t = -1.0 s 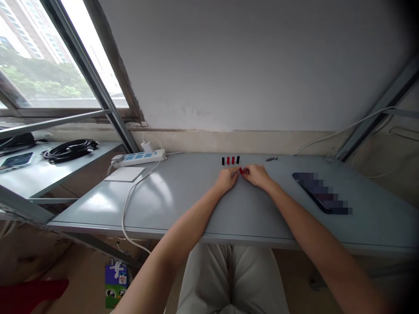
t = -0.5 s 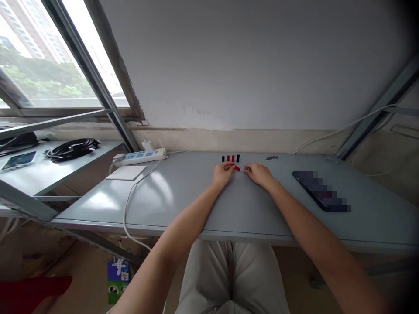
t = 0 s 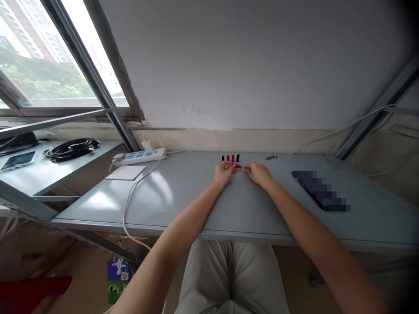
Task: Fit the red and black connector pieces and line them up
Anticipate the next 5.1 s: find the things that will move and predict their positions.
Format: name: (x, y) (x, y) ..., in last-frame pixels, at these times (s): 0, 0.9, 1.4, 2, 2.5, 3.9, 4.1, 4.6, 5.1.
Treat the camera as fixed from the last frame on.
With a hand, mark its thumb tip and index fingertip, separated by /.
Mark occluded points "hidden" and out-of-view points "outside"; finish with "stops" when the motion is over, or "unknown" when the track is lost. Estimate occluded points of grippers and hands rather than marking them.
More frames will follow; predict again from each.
red connector piece: (238, 167) (244, 164) (243, 159) (243, 158) (243, 158) (243, 158) (243, 158) (243, 159) (244, 163)
left hand: (235, 165)/(235, 165) (236, 169)/(235, 167) (235, 173)/(238, 171) (239, 177)/(238, 170) stops

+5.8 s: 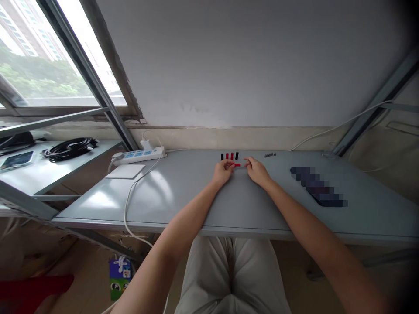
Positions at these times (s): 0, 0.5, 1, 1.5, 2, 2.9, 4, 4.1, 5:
red connector piece: (237, 165) (238, 165) (236, 165) (239, 169) (241, 170) (245, 155) stops
left hand: (234, 166)/(235, 164) (235, 166)/(236, 164) (232, 165)/(233, 163) (238, 170)/(239, 168) (240, 170)/(241, 168) (236, 170)/(240, 170) (237, 171)/(240, 171) (237, 171)/(240, 171) (228, 169)/(232, 167)
right hand: (247, 164)/(243, 160) (242, 165)/(242, 166) (243, 169)/(242, 167) (240, 171)/(240, 169) (238, 173)/(239, 174) (245, 157)/(245, 157) (248, 159)/(246, 159) (248, 159)/(246, 159) (234, 163)/(237, 160)

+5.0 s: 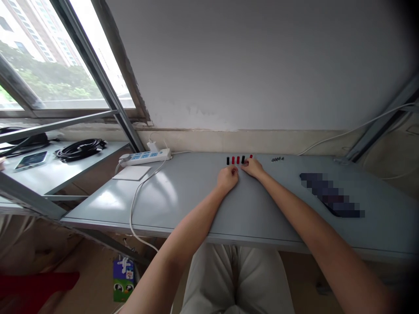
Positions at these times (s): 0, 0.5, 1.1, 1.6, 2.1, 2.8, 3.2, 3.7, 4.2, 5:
black connector piece: (243, 160) (245, 161) (245, 171) (243, 169) (243, 168) (240, 166) (239, 166) (242, 172) (244, 170) (254, 159)
left hand: (234, 173)/(238, 171) (235, 173)/(239, 170) (243, 173)/(243, 172) (240, 167)/(239, 171) (240, 166)/(240, 169) (237, 164)/(238, 168) (236, 163)/(237, 167) (242, 173)/(245, 171) (243, 173)/(244, 167) (240, 174)/(243, 174)
right hand: (240, 166)/(243, 164) (242, 165)/(243, 164) (246, 174)/(246, 174) (248, 170)/(245, 172) (247, 170)/(245, 171) (246, 170)/(245, 166) (248, 175)/(249, 173) (244, 175)/(244, 173) (244, 173)/(245, 173) (251, 162)/(254, 164)

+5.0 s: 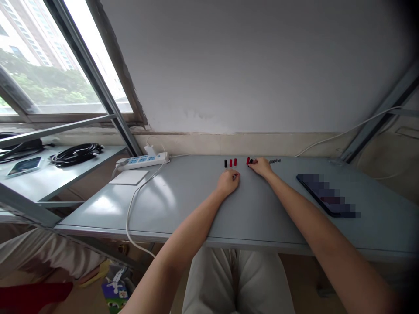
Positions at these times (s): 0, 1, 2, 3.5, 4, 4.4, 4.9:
red connector piece: (236, 162) (236, 162) (236, 162) (243, 174) (241, 172) (237, 169) (245, 173)
left hand: (238, 177)/(240, 176) (238, 177)/(241, 177) (230, 176)/(232, 176) (239, 173)/(240, 175) (237, 170)/(238, 172) (234, 169)/(235, 168) (243, 174)/(245, 172)
right hand: (249, 165)/(252, 167) (253, 167)/(253, 167) (242, 171)/(242, 170) (247, 175)/(248, 175) (245, 175)/(245, 174) (251, 173)/(251, 173) (254, 169)/(256, 170)

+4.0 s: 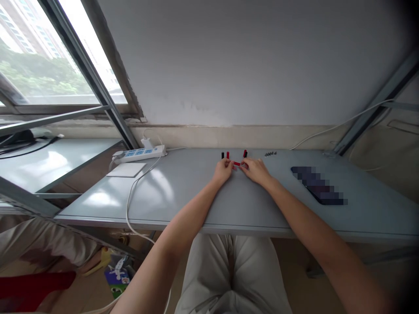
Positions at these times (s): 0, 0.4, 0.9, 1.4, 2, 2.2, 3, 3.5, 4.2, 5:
red connector piece: (237, 164) (234, 161) (241, 164) (243, 155) stops
red connector piece: (228, 155) (228, 155) (228, 155) (228, 155) (228, 155) (228, 155) (228, 155) (228, 160) (227, 166) (240, 164)
left hand: (233, 161)/(234, 164) (230, 161)/(231, 160) (239, 166)/(242, 164) (244, 160)/(245, 159) (246, 161)/(244, 160) (245, 161)/(243, 158) (232, 162)/(229, 152) (227, 164)/(226, 166) (217, 166)/(218, 160) (218, 163)/(218, 162)
right hand: (241, 167)/(242, 166) (248, 165)/(247, 165) (250, 162)/(252, 162) (249, 162)/(251, 162) (249, 161)/(251, 161) (249, 161)/(251, 161) (249, 161)/(251, 160) (245, 165)/(246, 166) (232, 167)/(230, 166) (243, 168)/(242, 166)

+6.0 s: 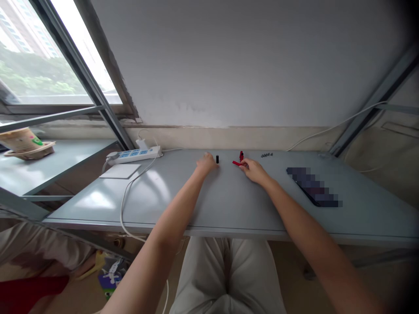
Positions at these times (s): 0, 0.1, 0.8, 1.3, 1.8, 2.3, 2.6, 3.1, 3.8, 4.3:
black connector piece: (217, 159) (217, 159) (217, 159) (217, 159) (217, 159) (217, 159) (217, 159) (225, 160) (236, 163) (233, 162)
right hand: (240, 167)/(240, 166) (241, 164)/(240, 164) (244, 161)/(242, 159) (251, 165)/(252, 163) (248, 164)/(250, 164) (247, 164)/(248, 165) (247, 165)/(248, 165) (246, 168)/(248, 172) (241, 158)/(240, 169) (241, 164)/(241, 164)

